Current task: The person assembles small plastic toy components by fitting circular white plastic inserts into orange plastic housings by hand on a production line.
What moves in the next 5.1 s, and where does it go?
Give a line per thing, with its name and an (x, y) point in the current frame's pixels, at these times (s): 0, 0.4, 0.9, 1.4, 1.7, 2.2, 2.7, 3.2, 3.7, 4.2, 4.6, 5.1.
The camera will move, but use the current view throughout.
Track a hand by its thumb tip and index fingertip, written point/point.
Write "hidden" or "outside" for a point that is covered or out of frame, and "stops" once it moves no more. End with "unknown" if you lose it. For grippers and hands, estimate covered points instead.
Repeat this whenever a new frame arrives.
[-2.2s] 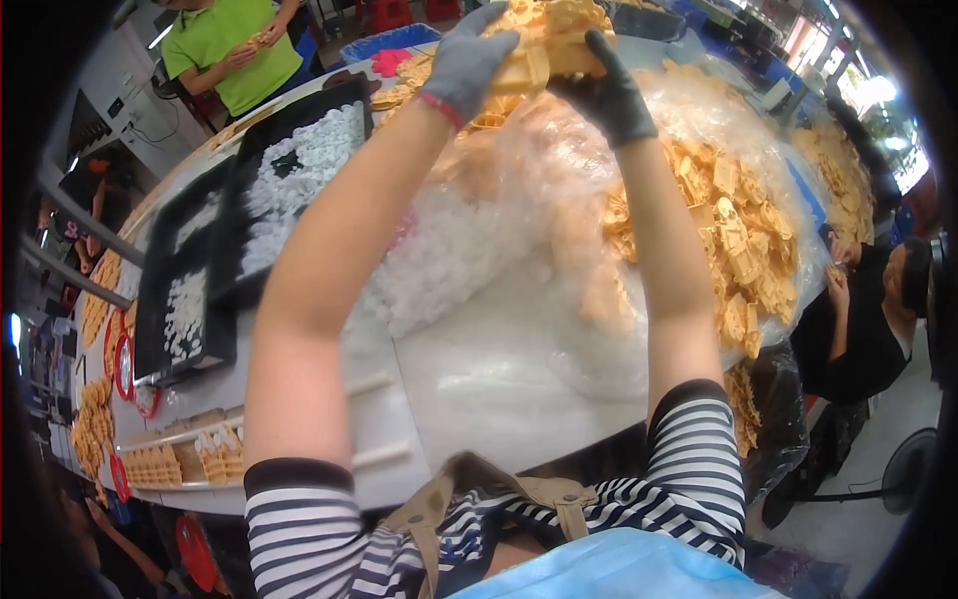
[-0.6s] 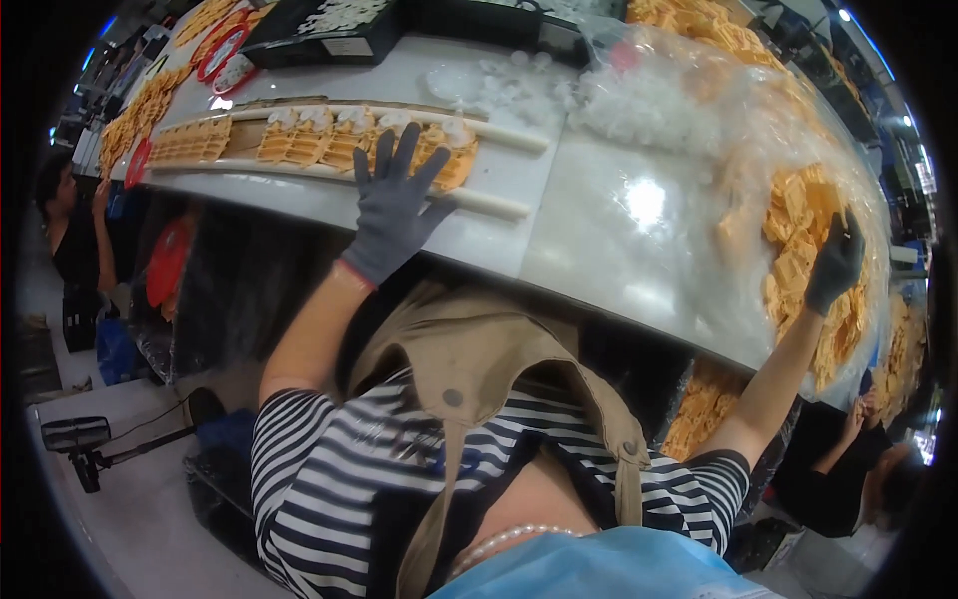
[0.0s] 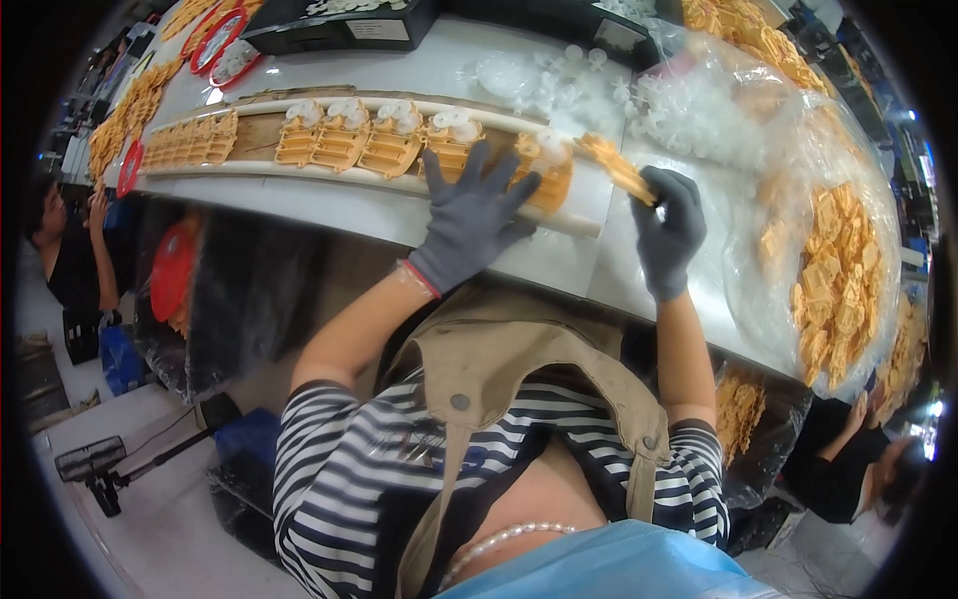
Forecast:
orange housing with white gears and red wire: (542, 171) (542, 171) (542, 171) (542, 171) (542, 182) (595, 205) (644, 238) (645, 216) (609, 213) (607, 218) (616, 222) (626, 220)
orange plastic cover: (617, 168) (567, 160) (600, 153) (564, 171) (560, 171) (616, 205) (659, 245) (655, 224) (629, 223) stops
left hand: (525, 225)/(538, 175) (530, 180)/(518, 131) (518, 155)/(536, 137) (532, 154)/(542, 146) (554, 162)/(545, 141) (611, 209)/(603, 179) (653, 248)/(642, 195) (638, 196)/(652, 186) (630, 211)/(632, 183) (625, 215)/(623, 197) (633, 219)/(630, 200) (642, 257)/(639, 203)
right hand: (635, 193)/(646, 172) (594, 201)/(582, 180) (618, 188)/(621, 169) (595, 203)/(582, 186) (582, 217)/(568, 198) (637, 211)/(642, 179) (685, 256)/(683, 218) (678, 238)/(679, 204) (661, 234)/(653, 231) (653, 233)/(655, 223) (655, 234)/(657, 223) (664, 201)/(653, 202)

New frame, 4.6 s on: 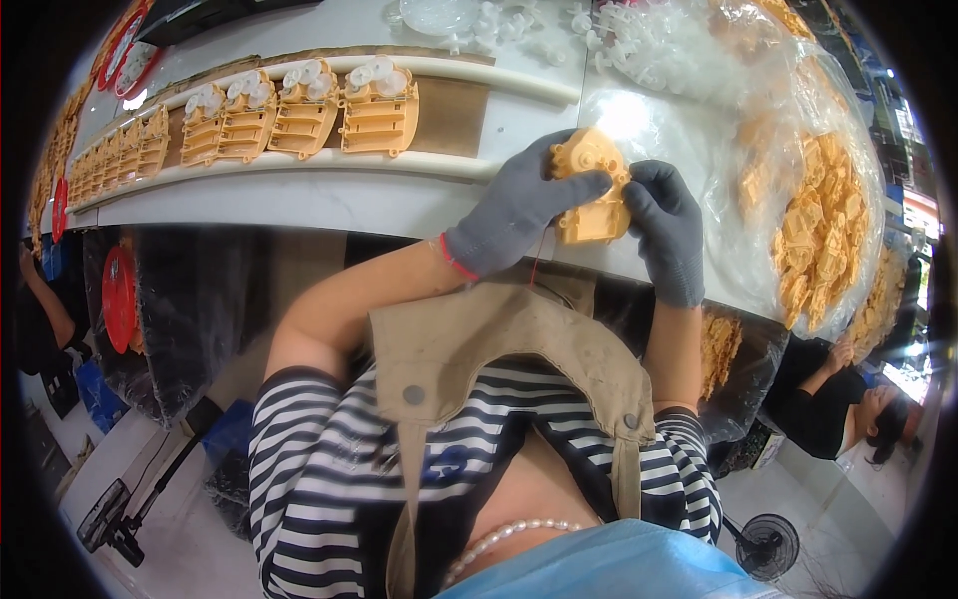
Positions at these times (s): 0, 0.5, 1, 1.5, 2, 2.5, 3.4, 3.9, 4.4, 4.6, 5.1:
orange housing with white gears and red wire: (587, 190) (605, 195) (598, 213) (633, 195) (661, 233) (669, 218) (645, 217) (634, 216) (637, 199) (631, 183) (537, 176)
orange plastic cover: (593, 184) (597, 182) (593, 201) (573, 196) (587, 238) (590, 223) (569, 229) (567, 224) (578, 202) (591, 187) (582, 174)
left hand: (603, 174)/(595, 147) (615, 217)/(607, 152) (595, 211)/(597, 150) (564, 190)/(553, 119) (592, 241)/(586, 180) (594, 240)/(584, 166) (559, 256)/(564, 165) (556, 247)/(560, 159) (589, 210)/(577, 141) (598, 173)/(605, 141) (514, 95)/(596, 130)
right hand: (627, 186)/(628, 172) (640, 151)/(624, 150) (683, 122)/(619, 141) (580, 234)/(596, 160) (579, 272)/(609, 196) (583, 255)/(610, 185) (576, 248)/(605, 201) (554, 251)/(592, 190) (593, 201)/(591, 175) (608, 187)/(622, 156) (625, 178)/(620, 152)

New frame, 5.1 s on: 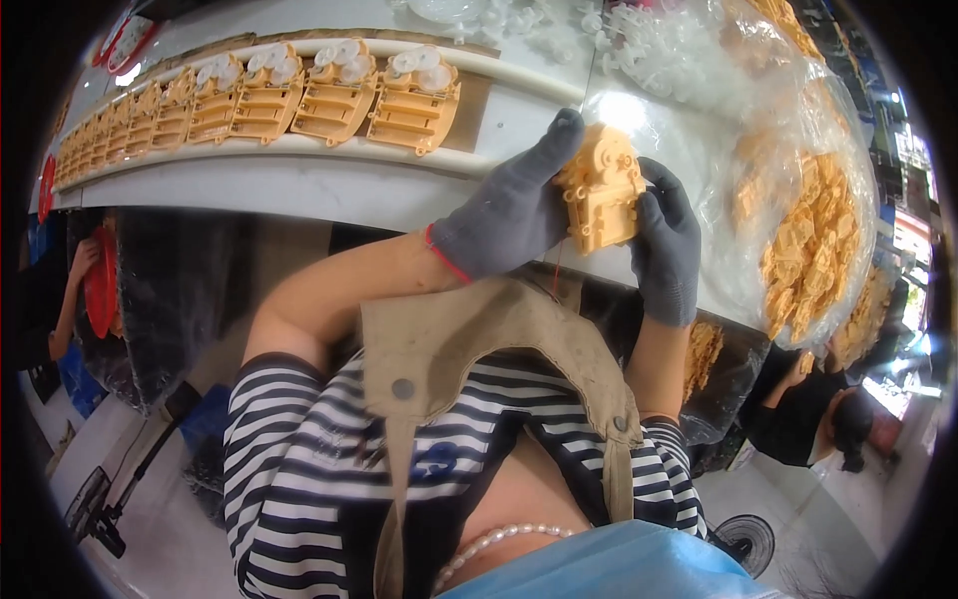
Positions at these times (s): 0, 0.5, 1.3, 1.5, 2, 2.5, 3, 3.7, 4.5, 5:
orange housing with white gears and red wire: (594, 192) (582, 185) (424, 168) (397, 174) (353, 170) (355, 178) (323, 173) (214, 162) (390, 132) (538, 206)
orange plastic cover: (606, 186) (658, 191) (624, 188) (616, 188) stops
small white plastic gear: hidden hidden hidden hidden hidden hidden hidden hidden (411, 82) (503, 134)
small white plastic gear: hidden (592, 153) (422, 129) (394, 137) (345, 135) (347, 144) (312, 139) (205, 138) hidden hidden
left hand: (561, 108)/(623, 147) (533, 101)/(609, 140) (340, 110)/(423, 100) (310, 120)/(393, 102) (260, 140)/(342, 107) (270, 150)/(342, 120) (241, 155)/(307, 116) (174, 166)/(208, 120) (384, 157)/(400, 73) (545, 209)/(585, 153)
right hand: (641, 192)/(636, 166) (682, 202)/(663, 167) (601, 149)/(600, 131) (559, 129)/(555, 111) (637, 160)/(636, 145) (654, 181)/(657, 167) (652, 142)/(656, 125) outside (436, 70)/(410, 55) (596, 213)/(597, 192)

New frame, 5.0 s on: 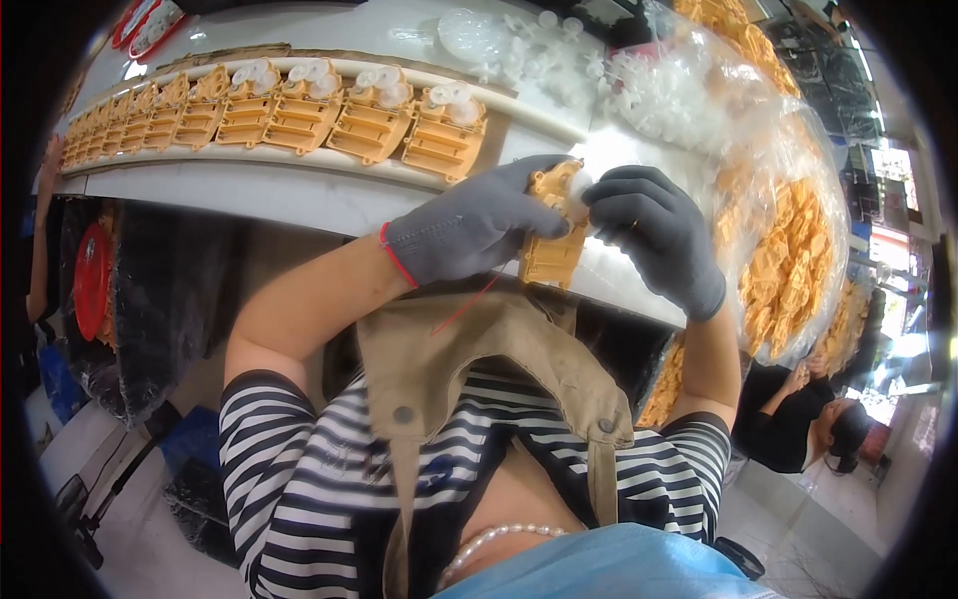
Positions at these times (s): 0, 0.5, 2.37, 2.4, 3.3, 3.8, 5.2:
orange housing with white gears and red wire: (555, 225) (556, 242) (536, 236) (535, 236) (526, 242) (530, 230) (542, 241)
small white plastic gear: (530, 159) (593, 214) hidden hidden hidden hidden (561, 204)
left hand: (566, 226)/(593, 180) (565, 244)/(590, 200) (535, 250)/(564, 219) (526, 250)/(563, 218) (494, 263)/(514, 261) (513, 245)/(565, 192) (518, 261)/(543, 260)
right hand: (603, 233)/(606, 214) (614, 229)/(614, 212) (571, 214)/(575, 152) (570, 216)/(572, 153) (547, 224)/(519, 166) (583, 195)/(573, 154) (567, 202)/(564, 178)

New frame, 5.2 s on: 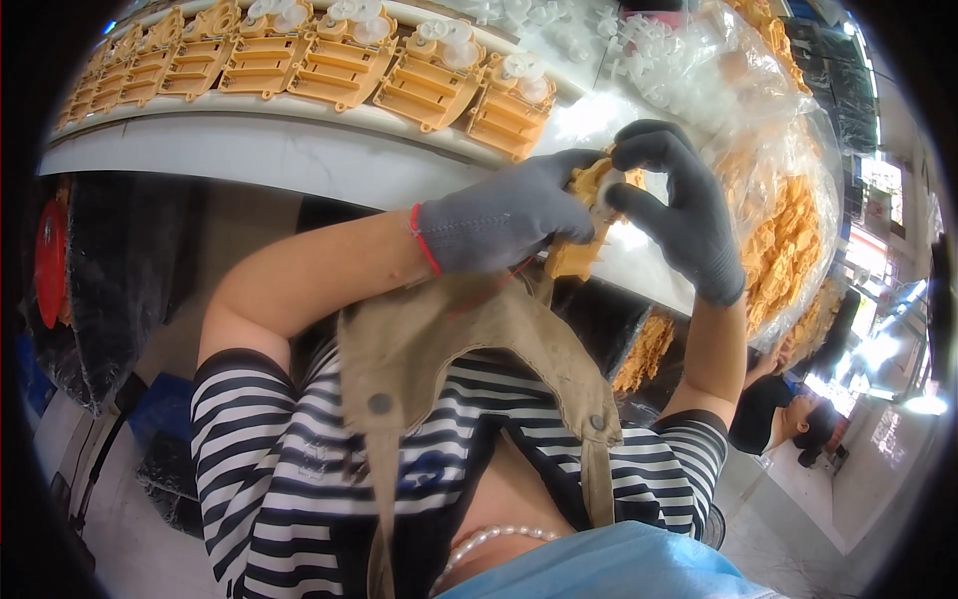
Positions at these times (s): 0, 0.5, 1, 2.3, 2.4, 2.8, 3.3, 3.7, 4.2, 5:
orange housing with white gears and red wire: (584, 222) (588, 206) (584, 208) (593, 203) (594, 204) (573, 200) (579, 218) (590, 216) (613, 233) (673, 257)
orange plastic cover: (632, 180) (632, 180) (632, 180) (618, 184) (612, 184) (622, 205) (585, 212) (602, 212) (623, 224) (681, 249)
small white plastic gear: (611, 189) (601, 155) hidden (572, 152) (577, 153) (564, 152) hidden hidden hidden hidden
left hand: (556, 238)/(586, 241) (567, 212)/(600, 158) (562, 205)/(598, 159) (565, 129)/(592, 151) (565, 117)/(596, 152) (562, 108)/(587, 149) (589, 172)/(587, 169) (592, 195)/(584, 163) (596, 262)/(632, 178) (607, 257)/(668, 209)
right hand: (617, 188)/(616, 164) (617, 207)/(626, 188) (592, 214)/(598, 192) (609, 184)/(641, 168) (607, 189)/(629, 173) (638, 215)/(632, 174) (594, 216)/(599, 176) (632, 190)/(623, 170) (642, 178)/(619, 188) (745, 221)/(666, 213)

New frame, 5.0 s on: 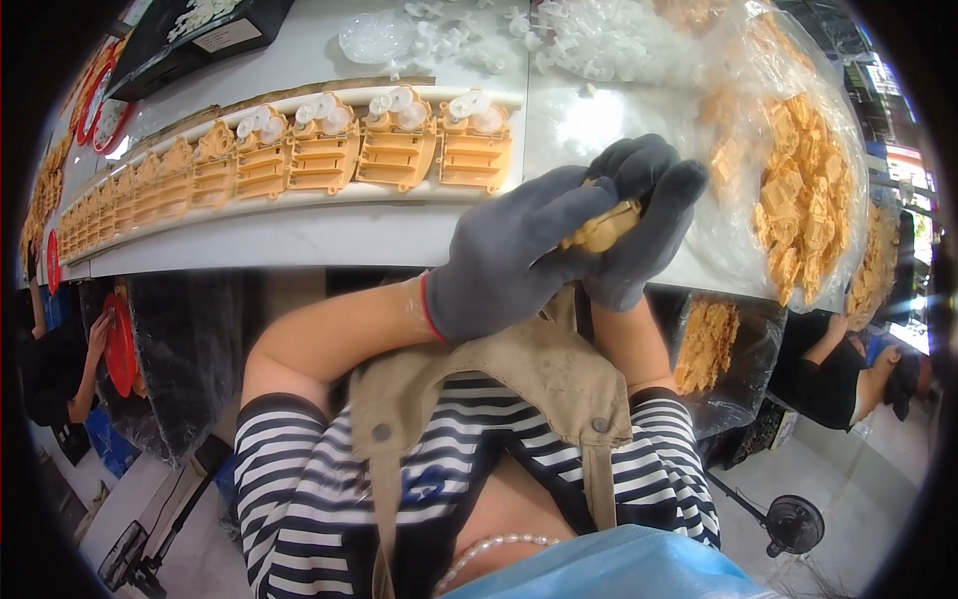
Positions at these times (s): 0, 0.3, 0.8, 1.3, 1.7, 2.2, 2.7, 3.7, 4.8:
orange housing with white gears and red wire: (602, 232) (597, 209) (585, 197) (549, 189) (534, 169) (590, 211) (602, 131) (601, 118) (601, 118)
orange plastic cover: (602, 222) (599, 200) (587, 188) (555, 184) (539, 163) (592, 204) (607, 125) (604, 110) (604, 110)
left hand: (582, 254)/(606, 188) (585, 232)/(603, 171) (584, 209)/(592, 158) (539, 174)/(548, 133) (512, 169)/(519, 97) (576, 220)/(596, 190) (592, 208)/(627, 166) (485, 223)/(496, 163) (492, 210)/(489, 126)
right hand: (693, 167)/(623, 193) (681, 140)/(618, 174) (651, 117)/(594, 156) (680, 117)/(634, 107) (568, 192)/(574, 144) (574, 219)/(606, 185) (702, 165)/(701, 151) (770, 188)/(779, 200) (519, 146)/(525, 145)

